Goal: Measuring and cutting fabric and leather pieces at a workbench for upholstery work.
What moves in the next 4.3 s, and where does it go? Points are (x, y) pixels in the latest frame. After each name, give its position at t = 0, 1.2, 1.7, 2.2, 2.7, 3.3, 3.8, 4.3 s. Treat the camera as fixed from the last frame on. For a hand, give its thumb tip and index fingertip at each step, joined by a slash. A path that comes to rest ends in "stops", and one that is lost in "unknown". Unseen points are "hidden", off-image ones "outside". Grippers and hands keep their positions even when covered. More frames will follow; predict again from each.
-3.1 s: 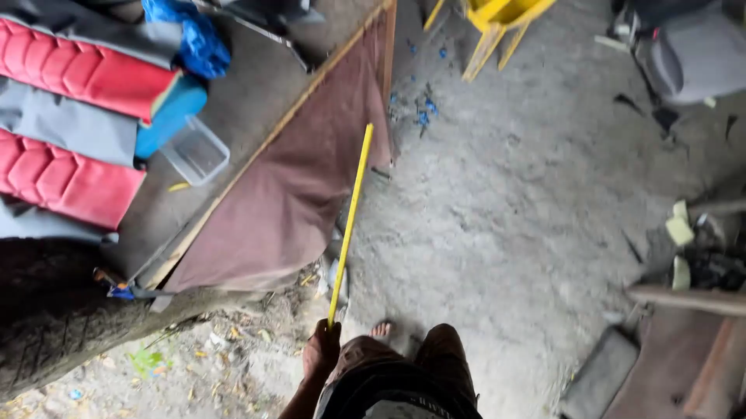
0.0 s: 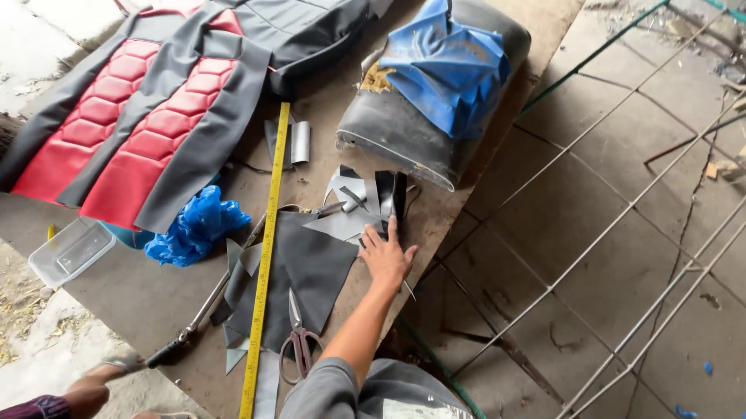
bundle of black and gray leather strips: (390, 200) (389, 238) (393, 237) (403, 251) (411, 295) (439, 290) (438, 288) (384, 334)
left hand: (414, 251)/(389, 221) (381, 291)/(357, 263) (377, 291)/(363, 280) (374, 300)/(370, 293) (402, 333)/(400, 323) (412, 353)/(404, 337) (399, 379)/(380, 377) (388, 320)/(380, 310)

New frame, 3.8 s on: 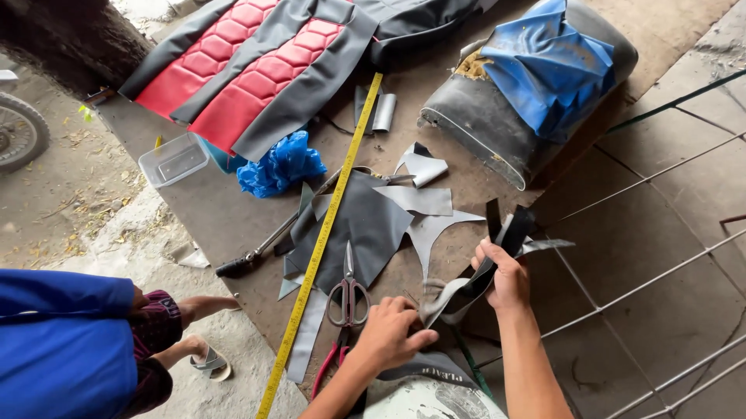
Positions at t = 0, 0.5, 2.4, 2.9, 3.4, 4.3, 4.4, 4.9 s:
bundle of black and gray leather strips: (485, 270) (425, 297) (436, 195) stops
short gray leather strip: hidden hidden hidden hidden hidden (329, 171) (327, 190) (490, 350)
left hand: (437, 335)/(417, 331) (445, 274)/(435, 268) (371, 152)/(367, 140) (378, 152)/(373, 150) (417, 179)/(399, 174) (347, 187)/(349, 183) (345, 202)/(350, 207) (492, 356)/(491, 335)
right hand: (485, 240)/(486, 245) (409, 308)/(412, 300) unknown

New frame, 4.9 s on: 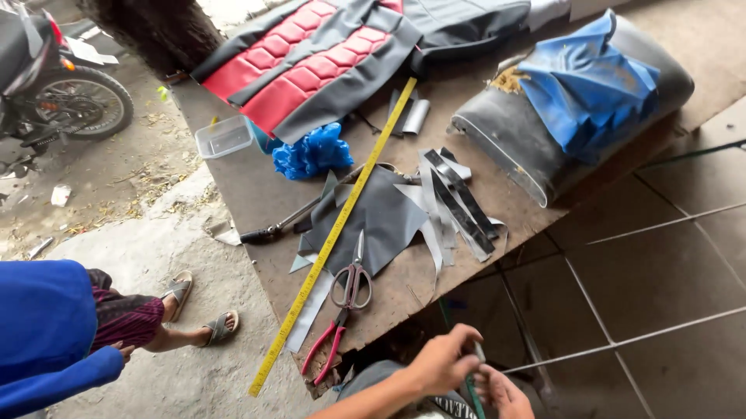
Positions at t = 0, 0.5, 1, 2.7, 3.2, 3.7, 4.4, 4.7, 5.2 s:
bundle of black and gray leather strips: (458, 204) (458, 204) (458, 204) (458, 204) (460, 205) (444, 205) (445, 211) (465, 190) (426, 263)
short gray leather strip: (477, 355) (539, 343) (585, 361) (402, 213) (402, 213) (402, 213) (402, 213) (402, 213) hidden
left hand: (476, 359)/(479, 339) (486, 365)/(480, 371) (531, 385)/(501, 391) (423, 175)/(416, 176) (427, 220)/(477, 205) (435, 204)/(438, 199) (427, 200)/(430, 197) (438, 177)/(444, 175) (436, 250)/(430, 255)
right hand: (495, 374)/(482, 367) (580, 323)/(561, 317) (642, 334)/(627, 326) outside outside outside outside outside outside

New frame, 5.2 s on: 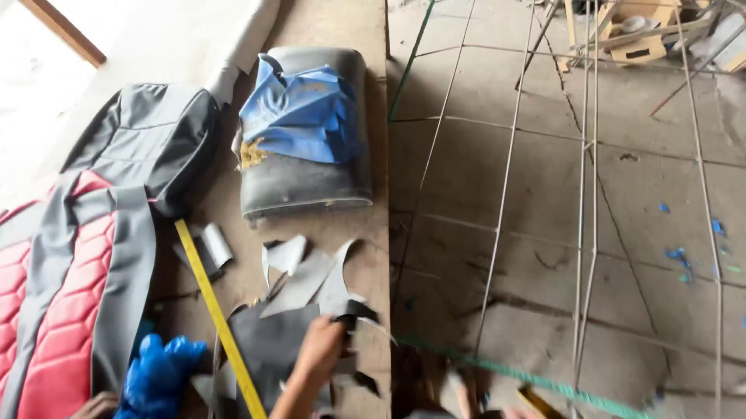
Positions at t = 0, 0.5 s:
bundle of black and gray leather strips: (347, 326) (467, 345)
left hand: (342, 307)/(342, 317) (468, 369)/(460, 392)
right hand: (505, 392)/(498, 382) (450, 353)/(438, 337)

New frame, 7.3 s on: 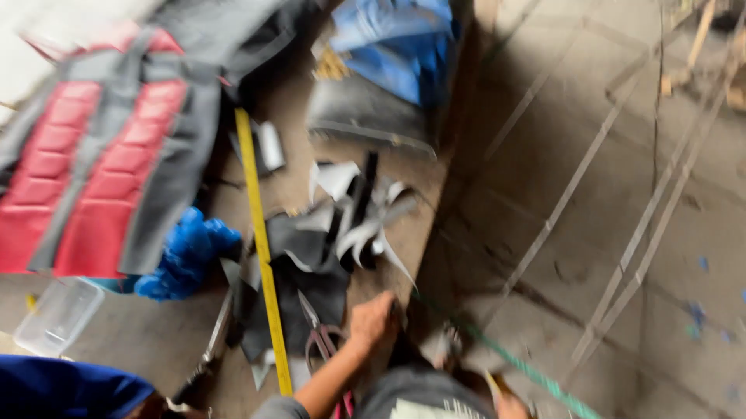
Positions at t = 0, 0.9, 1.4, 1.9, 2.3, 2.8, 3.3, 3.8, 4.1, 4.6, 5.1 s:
bundle of black and gray leather strips: (367, 215) (367, 215) (367, 215) (367, 215) (367, 215) (359, 209) (348, 209) (462, 314) (464, 343) (479, 315) (526, 335)
black leather strip: (396, 314) (413, 385) outside (531, 361) (420, 310) (311, 260) stops
left hand: (393, 309)/(390, 298) (445, 381)/(452, 376) (590, 402)/(595, 407) (520, 304)/(525, 305) (371, 239)/(366, 235) (344, 241)/(342, 236) (344, 247)/(345, 215) (464, 366)/(459, 313) (433, 330)/(432, 314) (481, 328)/(490, 319) (479, 304)/(493, 302)
right hand: (495, 383)/(493, 401) outside outside (567, 412)/outside (551, 364)/(548, 378) (542, 371)/(536, 374) (472, 321)/(459, 319) (459, 297)/(450, 296) (506, 299)/(501, 304) (498, 297)/(468, 293) (579, 319)/(525, 299)

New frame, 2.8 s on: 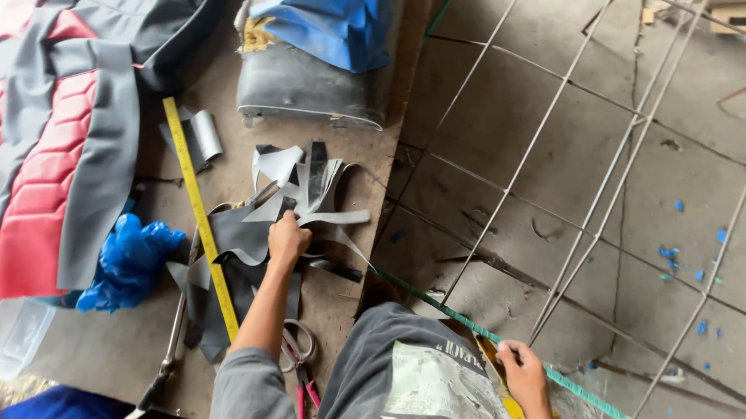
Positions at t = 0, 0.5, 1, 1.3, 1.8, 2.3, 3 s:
bundle of black and gray leather strips: (312, 196) (289, 203) (414, 301) (418, 328) (429, 302) (477, 319) (463, 337)
left hand: (298, 232)/(297, 226) (285, 245)/(287, 210) (409, 358)/(407, 303) (381, 322)/(384, 304) (427, 318)/(436, 308) (421, 296)/(438, 291) (322, 240)/(302, 209)
right hand: (502, 345)/(498, 348) (422, 309)/(414, 305) (413, 283)/(405, 281) (461, 280)/(457, 285) (447, 283)/(419, 279) (525, 302)/(476, 282) (484, 324)/(469, 320)

